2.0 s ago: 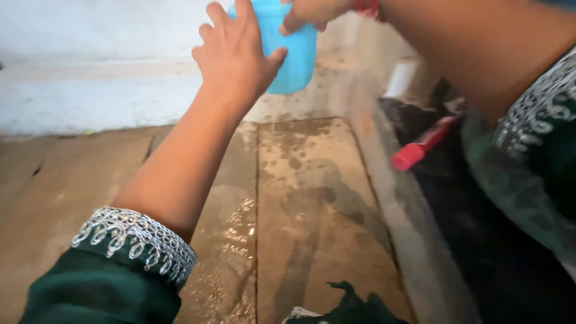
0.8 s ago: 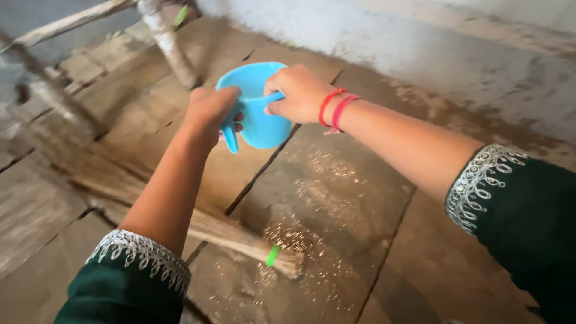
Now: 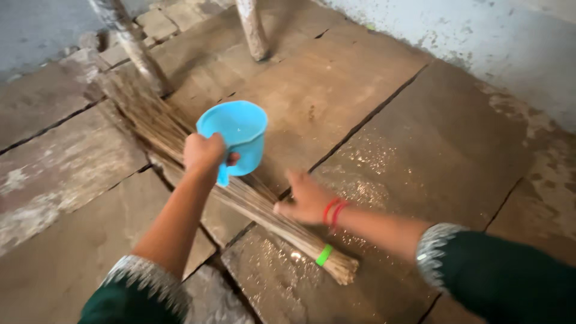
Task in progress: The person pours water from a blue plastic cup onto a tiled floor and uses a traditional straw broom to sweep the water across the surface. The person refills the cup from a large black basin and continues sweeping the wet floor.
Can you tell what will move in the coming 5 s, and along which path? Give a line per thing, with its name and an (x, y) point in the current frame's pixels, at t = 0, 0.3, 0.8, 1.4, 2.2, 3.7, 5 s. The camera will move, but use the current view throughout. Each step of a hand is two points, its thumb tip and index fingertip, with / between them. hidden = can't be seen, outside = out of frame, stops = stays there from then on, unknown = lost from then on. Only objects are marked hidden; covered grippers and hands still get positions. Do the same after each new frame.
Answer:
blue plastic cup with handle: (234, 138) (228, 141) (245, 110) (338, 96) (394, 132) (415, 138) (371, 102)
straw broom with green band: (216, 186) (222, 175) (248, 158) (432, 143) (489, 139) (468, 157) (464, 177)
left hand: (216, 136)/(222, 147) (210, 145)/(220, 152) (225, 113)/(234, 127) (315, 90)/(324, 107) (375, 128)/(376, 136) (395, 135)/(397, 150) (366, 75)/(364, 88)
right hand: (277, 208)/(288, 171) (289, 252)/(295, 221) (334, 223)/(337, 196) (464, 223)/(486, 195) (483, 219)/(509, 212) (469, 233)/(495, 230) (474, 272)/(512, 257)

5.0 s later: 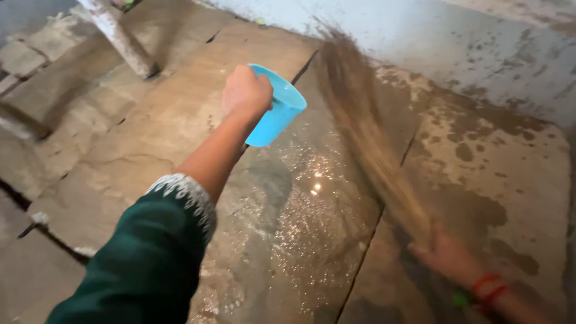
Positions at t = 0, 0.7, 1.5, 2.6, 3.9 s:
blue plastic cup with handle: (273, 106) (270, 61) (304, 92) (273, 127) (269, 144)
straw broom with green band: (378, 162) (430, 173) (372, 190) (356, 190) (358, 188)
left hand: (258, 79)/(261, 92) (288, 56)/(269, 31) (322, 90)/(308, 68) (260, 105)/(256, 124) (252, 124)/(254, 144)
right hand: (411, 246)/(439, 220) (464, 285)/(496, 264) (399, 271)/(415, 240) (397, 262)/(408, 236) (398, 262)/(407, 232)

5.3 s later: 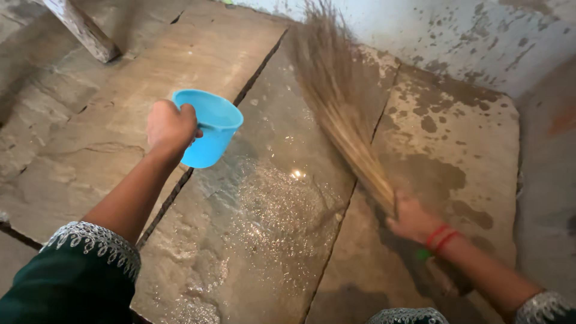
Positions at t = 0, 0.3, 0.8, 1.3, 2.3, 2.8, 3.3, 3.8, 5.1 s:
blue plastic cup with handle: (207, 127) (217, 123) (256, 137) (318, 50) (306, 37) (237, 62) (219, 85) (197, 94) (199, 111)
straw broom with green band: (356, 148) (343, 162) (395, 142) (379, 147) (373, 154) (385, 142) (396, 108) (347, 143) (338, 146)
left hand: (185, 110)/(193, 130) (196, 103)/(202, 123) (257, 113)/(256, 122) (354, 48)/(342, 41) (308, 24)/(297, 11) (232, 53)/(220, 40) (211, 79)/(201, 65) (189, 87)/(172, 73) (191, 102)/(185, 92)
right hand: (388, 221)/(399, 194) (382, 237)/(398, 209) (428, 223)/(450, 195) (415, 235)/(434, 207) (407, 247)/(423, 221) (438, 262)/(459, 227) (435, 179)/(452, 151) (390, 215)/(400, 185) (382, 224)/(391, 192)

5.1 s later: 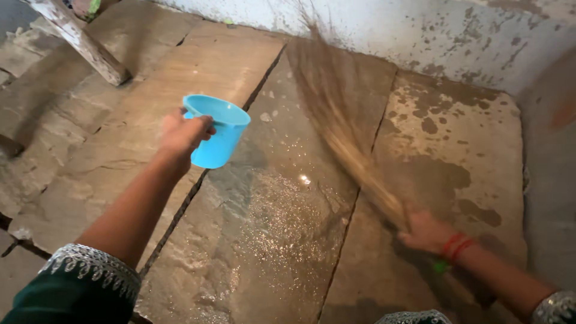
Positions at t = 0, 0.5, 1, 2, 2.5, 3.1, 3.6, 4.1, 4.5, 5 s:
blue plastic cup with handle: (216, 130) (206, 130) (208, 131) (200, 138) (193, 141) (205, 143) (197, 137) (194, 132) (208, 137) (221, 140)
straw broom with green band: (351, 157) (340, 181) (400, 109) (312, 194) (368, 150) (366, 153) (317, 195) (383, 120) (382, 110) (352, 127)
left hand: (209, 121)/(202, 112) (197, 120)/(190, 119) (200, 121)/(195, 118) (191, 129)/(192, 130) (181, 132)/(183, 134) (193, 135)/(189, 132) (189, 129)/(187, 126) (185, 123)/(187, 124) (196, 131)/(179, 118) (212, 135)/(197, 120)
right hand: (401, 235)/(408, 202) (389, 257)/(403, 215) (440, 176)/(453, 142) (365, 271)/(372, 229) (419, 240)/(438, 199) (400, 223)/(412, 192) (373, 280)/(379, 236) (435, 202)/(454, 169) (426, 170)/(440, 146) (389, 198)/(401, 169)

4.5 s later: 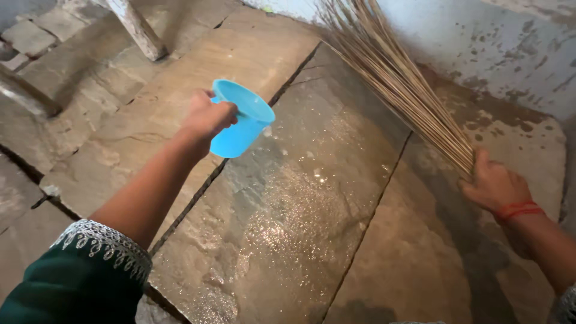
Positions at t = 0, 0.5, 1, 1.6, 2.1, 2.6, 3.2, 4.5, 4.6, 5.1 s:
blue plastic cup with handle: (240, 118) (253, 123) (243, 121) (242, 119) (235, 122) (250, 134) (293, 111) (345, 140) (346, 145) (337, 163)
straw broom with green band: (423, 112) (385, 127) (358, 162) (408, 143) (405, 142) (397, 142) (398, 151) (390, 146) (388, 147) (382, 182)
left hand: (231, 111)/(214, 95) (247, 117)/(232, 99) (234, 111)/(220, 97) (235, 112)/(221, 96) (228, 114)/(211, 97) (244, 128)/(231, 109) (286, 112)/(271, 94) (344, 147)/(325, 129) (348, 153)/(328, 133) (356, 179)/(340, 152)
right hand: (462, 182)/(481, 159) (413, 205)/(430, 178) (397, 234)/(407, 206) (452, 218)/(467, 181) (433, 216)/(454, 198) (424, 221)/(446, 201) (433, 233)/(457, 205) (429, 220)/(444, 201) (420, 221)/(436, 203) (408, 249)/(421, 230)

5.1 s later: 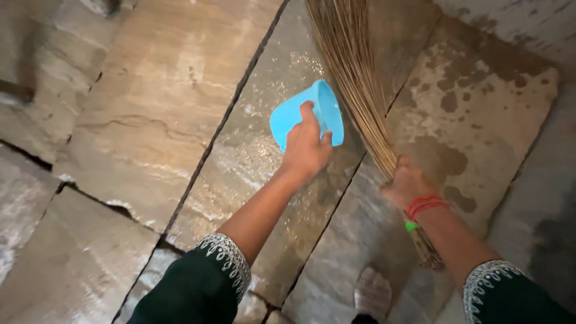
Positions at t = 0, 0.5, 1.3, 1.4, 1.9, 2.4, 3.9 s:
blue plastic cup with handle: (307, 116) (270, 145) (179, 217) (178, 222) (178, 253) (163, 297) outside
straw broom with green band: (367, 117) (331, 181) (335, 207) (323, 210) (281, 242) (243, 289) outside
left hand: (329, 133)/(310, 102) (294, 187)/(297, 143) (210, 245)/(185, 208) (205, 251)/(180, 215) (194, 284)/(170, 262) (175, 314)/(159, 297) outside
right hand: (385, 188)/(402, 166) (348, 267)/(363, 240) (342, 299)/(366, 276) (332, 305)/(349, 286) outside/(314, 311) outside outside

